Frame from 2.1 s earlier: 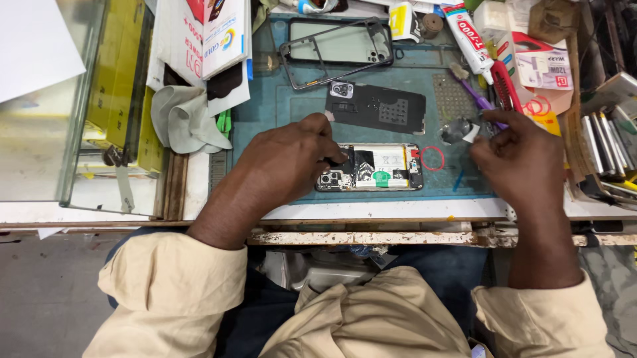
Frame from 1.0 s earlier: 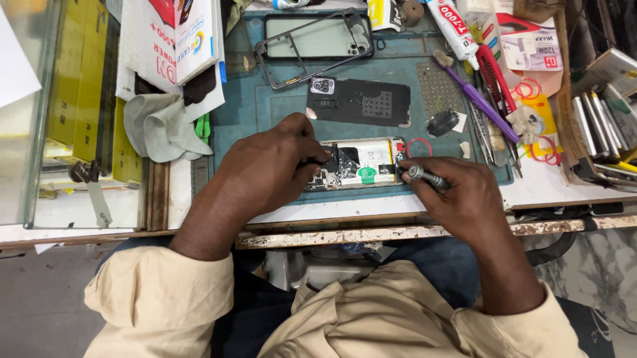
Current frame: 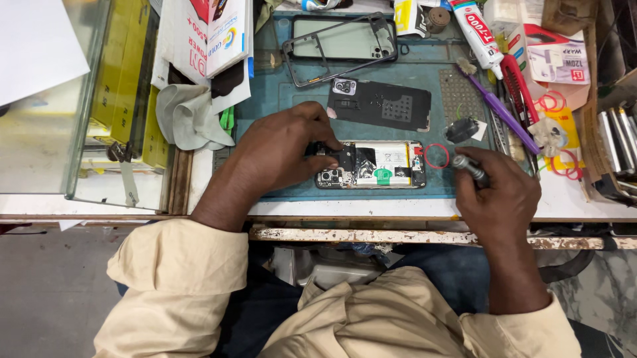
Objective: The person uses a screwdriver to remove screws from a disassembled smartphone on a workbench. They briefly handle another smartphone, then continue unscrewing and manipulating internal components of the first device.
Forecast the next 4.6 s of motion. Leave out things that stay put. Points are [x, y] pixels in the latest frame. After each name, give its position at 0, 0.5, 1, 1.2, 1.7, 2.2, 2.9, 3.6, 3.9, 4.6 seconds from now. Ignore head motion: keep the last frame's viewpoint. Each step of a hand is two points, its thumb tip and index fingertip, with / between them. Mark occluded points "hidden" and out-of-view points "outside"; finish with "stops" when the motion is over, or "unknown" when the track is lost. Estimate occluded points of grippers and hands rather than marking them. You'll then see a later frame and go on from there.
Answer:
dark phone midframe: [339, 50] [339, 50] [344, 47] [347, 43] [376, 91] [362, 168] stops
grey precision screwdriver: [472, 170] [466, 170] [466, 168] [468, 167] [482, 143] [465, 146] [460, 149] [466, 151] stops
left hand: [331, 168]/[332, 147] [340, 154]/[337, 132] [315, 87]/[309, 10] [317, 80]/[310, 4] [328, 143]/[322, 55] [321, 195]/[337, 120] [323, 204]/[337, 129] [322, 197]/[325, 138] [321, 199]/[324, 139] [322, 208]/[325, 142]
right hand: [466, 167]/[463, 152] [463, 169]/[460, 150] [462, 169]/[460, 151] [465, 166]/[461, 151] [472, 149]/[504, 108] [462, 162]/[473, 143] [460, 157]/[465, 146] [413, 183]/[424, 150] [409, 193]/[420, 135] [408, 204]/[412, 143]

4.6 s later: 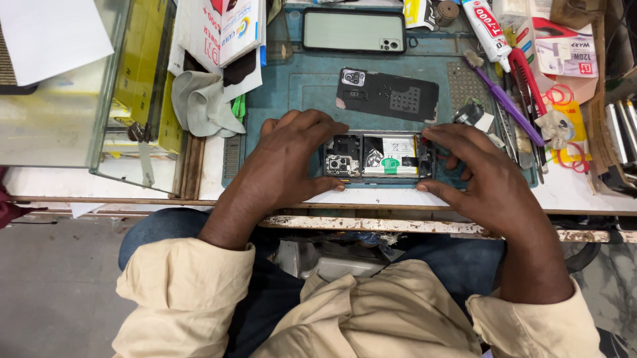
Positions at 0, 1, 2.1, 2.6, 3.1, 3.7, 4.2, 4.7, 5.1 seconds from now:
opened smartphone with exposed battery: [378, 156] [378, 156] [378, 156] [378, 156] [378, 156] [378, 156] [377, 156] [389, 136] [396, 136]
dark phone midframe: [378, 156] [376, 155] [373, 153] [371, 154] [366, 156] [365, 155] [368, 158] [380, 138] [386, 139]
left hand: [337, 194]/[342, 130] [335, 185]/[336, 127] [332, 181]/[332, 118] [334, 190]/[329, 126] [335, 186]/[331, 126] [330, 128]/[332, 117] [337, 131]/[337, 132] [335, 121]/[344, 120] [340, 124]/[361, 122]
right hand: [420, 192]/[426, 133] [417, 188]/[422, 133] [408, 179]/[408, 126] [391, 179]/[392, 115] [363, 184]/[353, 123] [360, 187]/[354, 124] [363, 190]/[353, 130] [360, 168]/[348, 155] [368, 162]/[353, 156]

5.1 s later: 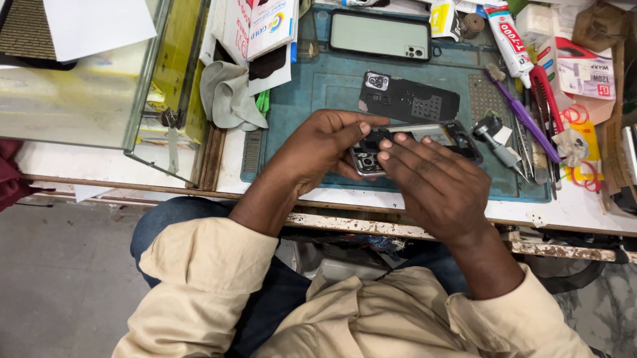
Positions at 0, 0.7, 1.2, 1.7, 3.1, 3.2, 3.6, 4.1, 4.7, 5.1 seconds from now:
opened smartphone with exposed battery: [414, 142] [415, 144] [401, 153] [398, 153] [414, 201] [416, 212] [436, 295] [430, 305] [425, 306] [419, 311]
dark phone midframe: [414, 142] [416, 144] [402, 153] [398, 153] [415, 201] [418, 212] [442, 284] [433, 301] [427, 301] [420, 307]
left hand: [369, 124]/[387, 124] [367, 123]/[385, 125] [364, 126]/[383, 130] [360, 127]/[379, 131] [414, 181]/[418, 179] [413, 194]/[414, 189] [440, 284]/[446, 274] [442, 307]/[436, 299] [407, 307]/[415, 299] [406, 322]/[407, 308]
right hand: [395, 163]/[382, 155] [382, 176]/[364, 160] [440, 155]/[423, 149] [447, 158]/[441, 145] [484, 196]/[456, 195] [491, 213]/[463, 203] [472, 291]/[455, 284] [457, 316]/[454, 305] [447, 312]/[449, 307] [433, 314]/[436, 310]

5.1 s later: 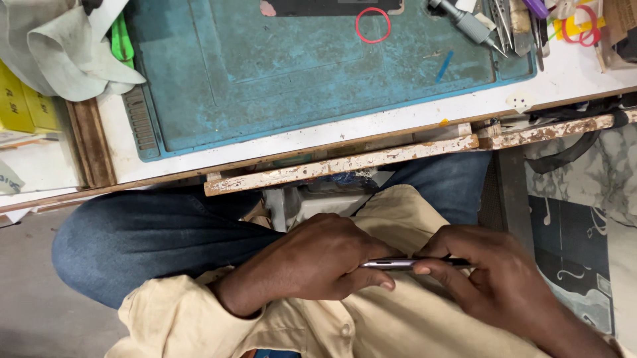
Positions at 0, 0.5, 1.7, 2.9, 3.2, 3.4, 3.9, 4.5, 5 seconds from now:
opened smartphone with exposed battery: [403, 264] [426, 226] [424, 224] [426, 212] [421, 213] [419, 212] [401, 215] [430, 205] [428, 195]
dark phone midframe: [403, 264] [426, 226] [424, 224] [426, 212] [421, 213] [419, 212] [401, 215] [418, 184] [404, 201]
left hand: [386, 290]/[388, 268] [384, 195]/[391, 209] [409, 231]/[411, 216] [382, 209]/[380, 199] [380, 210]/[382, 199] [382, 214]/[389, 201] [401, 243]/[401, 174] [412, 225]/[422, 186] [409, 197]/[402, 171]
right hand: [419, 268]/[423, 260] [475, 268]/[493, 208] [453, 234]/[459, 219] [468, 230]/[469, 205] [476, 243]/[486, 191] [477, 225]/[475, 197] [450, 225]/[445, 203] [436, 216]/[432, 193] [438, 194]/[419, 173]

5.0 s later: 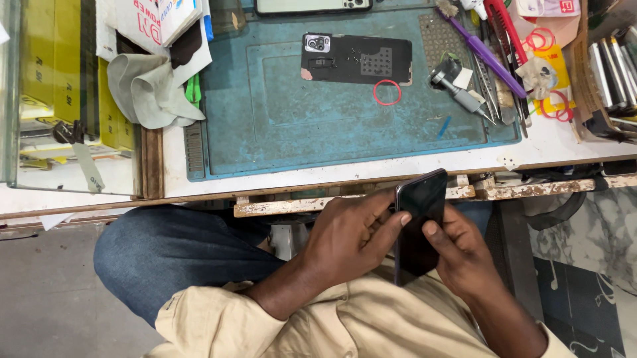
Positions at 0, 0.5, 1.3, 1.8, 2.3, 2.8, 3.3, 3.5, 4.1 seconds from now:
opened smartphone with exposed battery: [420, 224] [417, 234] [454, 246] [428, 210] [410, 195] [404, 189] [357, 144] [357, 152] [319, 126]
dark phone midframe: [400, 229] [402, 237] [454, 246] [428, 210] [410, 193] [404, 182] [357, 133] [357, 142] [319, 126]
left hand: [402, 221]/[397, 201] [398, 217]/[404, 173] [441, 239]/[448, 179] [416, 204]/[396, 178] [397, 187]/[372, 162] [391, 173]/[364, 155] [343, 124]/[311, 117] [351, 133]/[319, 123] [271, 99]/[272, 89]
right hand: [430, 224]/[414, 208] [427, 222]/[404, 208] [457, 220]/[419, 207] [473, 247]/[442, 204] [471, 225]/[449, 196] [441, 192]/[440, 183] [388, 142]/[386, 125] [377, 141]/[375, 136] [398, 101]/[403, 95]

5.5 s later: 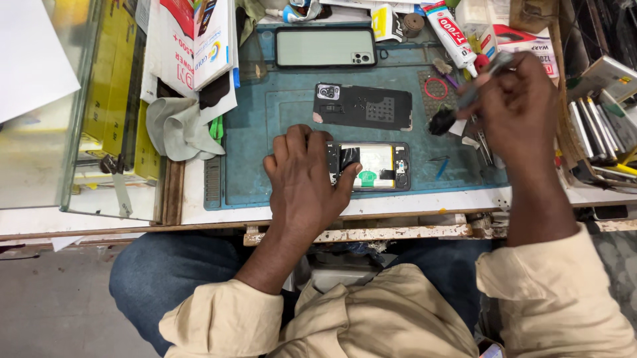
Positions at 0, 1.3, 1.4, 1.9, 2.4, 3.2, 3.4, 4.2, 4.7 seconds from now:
grey precision screwdriver: [485, 77] [454, 78] [459, 85] [460, 132] [456, 128] [378, 142] [382, 143] [381, 148] [382, 148]
left hand: [356, 168]/[326, 144] [345, 169]/[335, 140] [344, 170]/[337, 143] [353, 179]/[337, 143] [311, 192]/[288, 134] [315, 195]/[302, 145] [314, 195]/[302, 149] stops
right hand: [480, 73]/[489, 65] [434, 87]/[489, 42] [438, 95]/[494, 51] [442, 139]/[492, 100] [444, 134]/[488, 98] [361, 147]/[392, 101] [363, 147]/[395, 104] [366, 151]/[394, 112] [367, 149]/[393, 112]

